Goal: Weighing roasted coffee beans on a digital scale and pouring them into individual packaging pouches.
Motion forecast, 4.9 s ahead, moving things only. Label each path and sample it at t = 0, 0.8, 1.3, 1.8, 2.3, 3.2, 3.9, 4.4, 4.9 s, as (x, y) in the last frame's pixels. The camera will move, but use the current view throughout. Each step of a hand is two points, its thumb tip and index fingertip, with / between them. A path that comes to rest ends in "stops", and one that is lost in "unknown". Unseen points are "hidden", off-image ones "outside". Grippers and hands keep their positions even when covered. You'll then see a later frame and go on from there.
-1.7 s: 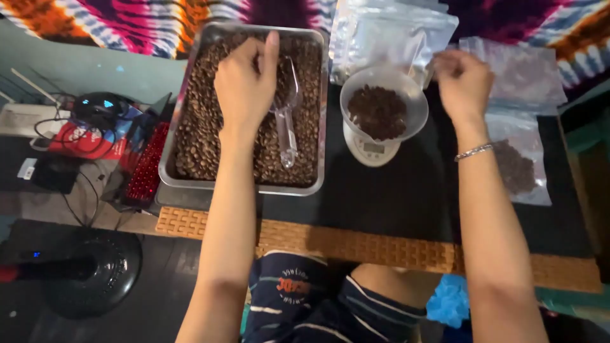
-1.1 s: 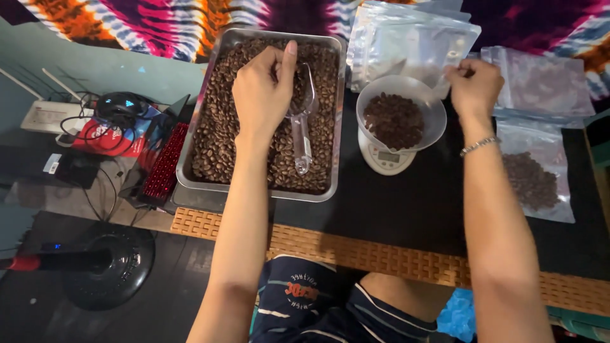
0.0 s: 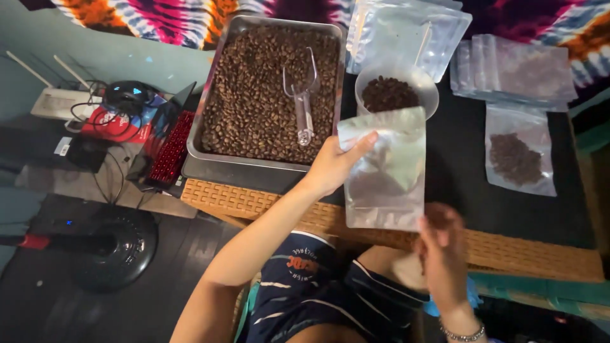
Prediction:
clear and silver zip pouch: (384, 170) (376, 194) (390, 199) (390, 193) (388, 187) stops
translucent plastic weighing bowl: (396, 91) (396, 91) (396, 91) (396, 91) (398, 95) (419, 84) (423, 87) (424, 88) (427, 90)
left hand: (372, 140)/(373, 145) (405, 177)/(387, 177) (412, 186)/(407, 161) (399, 162)/(407, 168) (390, 141)/(413, 153) (378, 130)/(409, 155) (378, 131)/(394, 138) (379, 129)/(404, 146) (379, 129)/(410, 140)
right hand: (426, 215)/(443, 208) (412, 180)/(417, 170) (418, 142)/(411, 178) (455, 88)/(428, 109) (428, 98)/(421, 122) (465, 91)/(443, 86) (471, 95)/(453, 82) (471, 95)/(454, 82) (473, 97)/(460, 83)

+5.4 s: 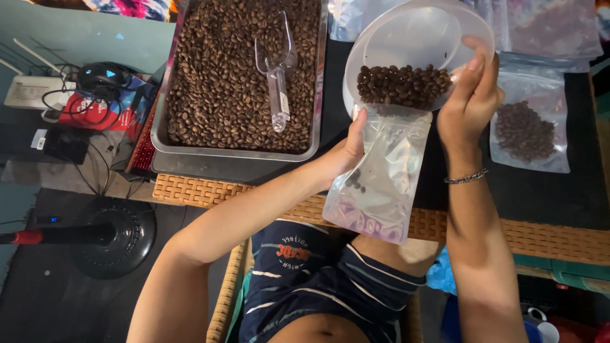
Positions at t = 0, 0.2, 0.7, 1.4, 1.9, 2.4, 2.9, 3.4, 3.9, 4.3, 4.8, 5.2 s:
translucent plastic weighing bowl: (419, 59) (420, 59) (418, 58) (420, 60) (419, 63) (420, 64) (422, 70) (428, 79) (476, 42) (403, 49) (386, 66) (377, 52)
left hand: (363, 109)/(401, 125) (363, 111)/(371, 113) (356, 109)/(391, 115) (356, 106)/(400, 114) (363, 105)/(412, 113) (361, 109)/(405, 113) (365, 104)/(415, 113) (368, 107)/(412, 118) (367, 111)/(393, 113) (383, 134)/(392, 128) (392, 117)/(406, 134) (378, 121)/(395, 122)
right hand: (479, 65)/(463, 44) (481, 65)/(467, 43) (479, 65)/(467, 44) (485, 68)/(474, 42) (489, 72)/(480, 45) (488, 70)/(483, 44) (492, 80)/(468, 88) (495, 98)/(485, 81) (514, 65)/(518, 37) (444, 61)/(432, 51) (429, 57)/(414, 65) (457, 54)/(435, 65)

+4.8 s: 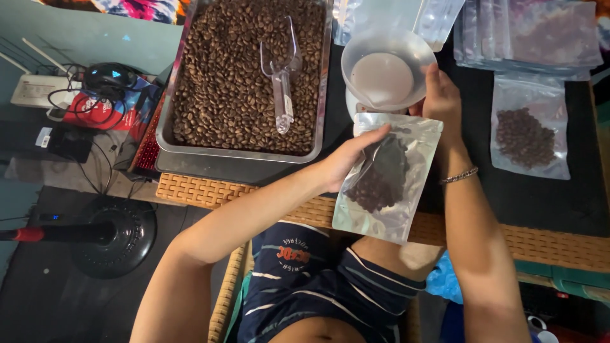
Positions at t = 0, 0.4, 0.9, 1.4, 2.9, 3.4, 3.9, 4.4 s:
clear and silver zip pouch: (387, 177) (386, 170) (401, 126) (395, 114) (408, 83) (422, 79) (512, 127) (535, 128)
left hand: (393, 120)/(407, 137) (380, 124)/(396, 126) (396, 79)/(405, 73) (403, 83)/(392, 100) (371, 73)/(344, 101) (379, 80)/(396, 70) (475, 133)/(484, 117) (513, 131)/(505, 114)
right hand: (430, 62)/(416, 71) (458, 60)/(436, 71) (443, 91)/(439, 74) (407, 89)/(421, 81) (449, 75)/(431, 81) (471, 72)/(460, 63) (556, 93)/(567, 82) (567, 100)/(577, 97)

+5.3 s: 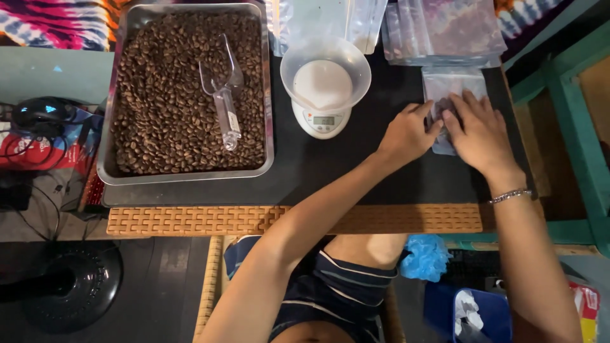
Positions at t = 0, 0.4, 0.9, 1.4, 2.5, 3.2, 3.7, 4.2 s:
clear plastic scoop: (223, 90) (223, 90) (223, 90) (223, 90) (261, 40) (258, 143) (249, 134) (258, 133)
left hand: (440, 124)/(431, 101) (432, 135)/(430, 114) (336, 179)/(314, 139) (156, 52)/(157, 48) (165, 70)/(165, 63) (190, 81)/(192, 69) (191, 78)/(200, 91) (173, 67)/(180, 75)
right hand: (448, 114)/(452, 95) (443, 108)/(450, 84) (387, 78)/(384, 70) (214, 179)/(208, 132) (270, 37)/(264, 9) (247, 161)/(255, 150) (234, 158)/(249, 142) (256, 158)/(261, 139)

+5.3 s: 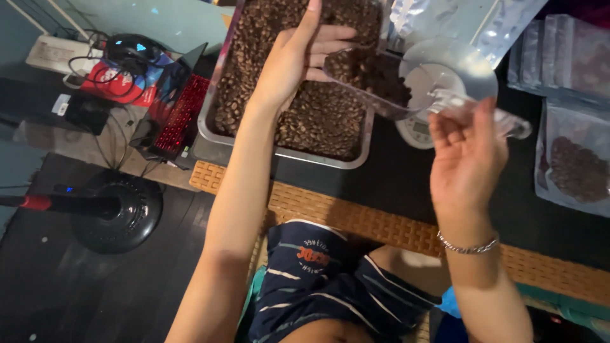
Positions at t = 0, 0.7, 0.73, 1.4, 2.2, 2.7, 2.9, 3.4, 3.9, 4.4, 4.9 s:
clear plastic scoop: (412, 95) (535, 69) (533, 69) (536, 79) (545, 77) stops
left hand: (313, 17)/(354, 33) (398, 86)/(394, 55) (399, 88)/(397, 55) (399, 97)/(410, 66) (408, 99)/(408, 83) (413, 166)/(420, 139) (412, 165)/(423, 136) (412, 164)/(422, 136) (411, 162)/(420, 137) (415, 167)/(422, 136) (416, 167)/(421, 138)
right hand: (486, 103)/(467, 100) outside/(588, 89) outside/(588, 91) outside/(594, 77) outside/(600, 90) outside/(598, 99) outside/(597, 102) outside/(595, 101) outside/(592, 98) outside/(593, 102) outside/(598, 95)

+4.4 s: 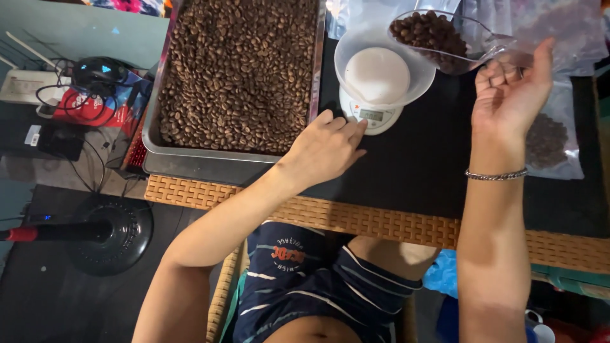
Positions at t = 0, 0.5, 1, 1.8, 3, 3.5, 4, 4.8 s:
left hand: (363, 152)/(364, 121) (363, 152)/(363, 122) (361, 149)/(361, 125) (365, 152)/(363, 123) (370, 157)/(377, 122) (371, 157)/(374, 124) (369, 156)/(371, 123) (362, 128)/(340, 144)

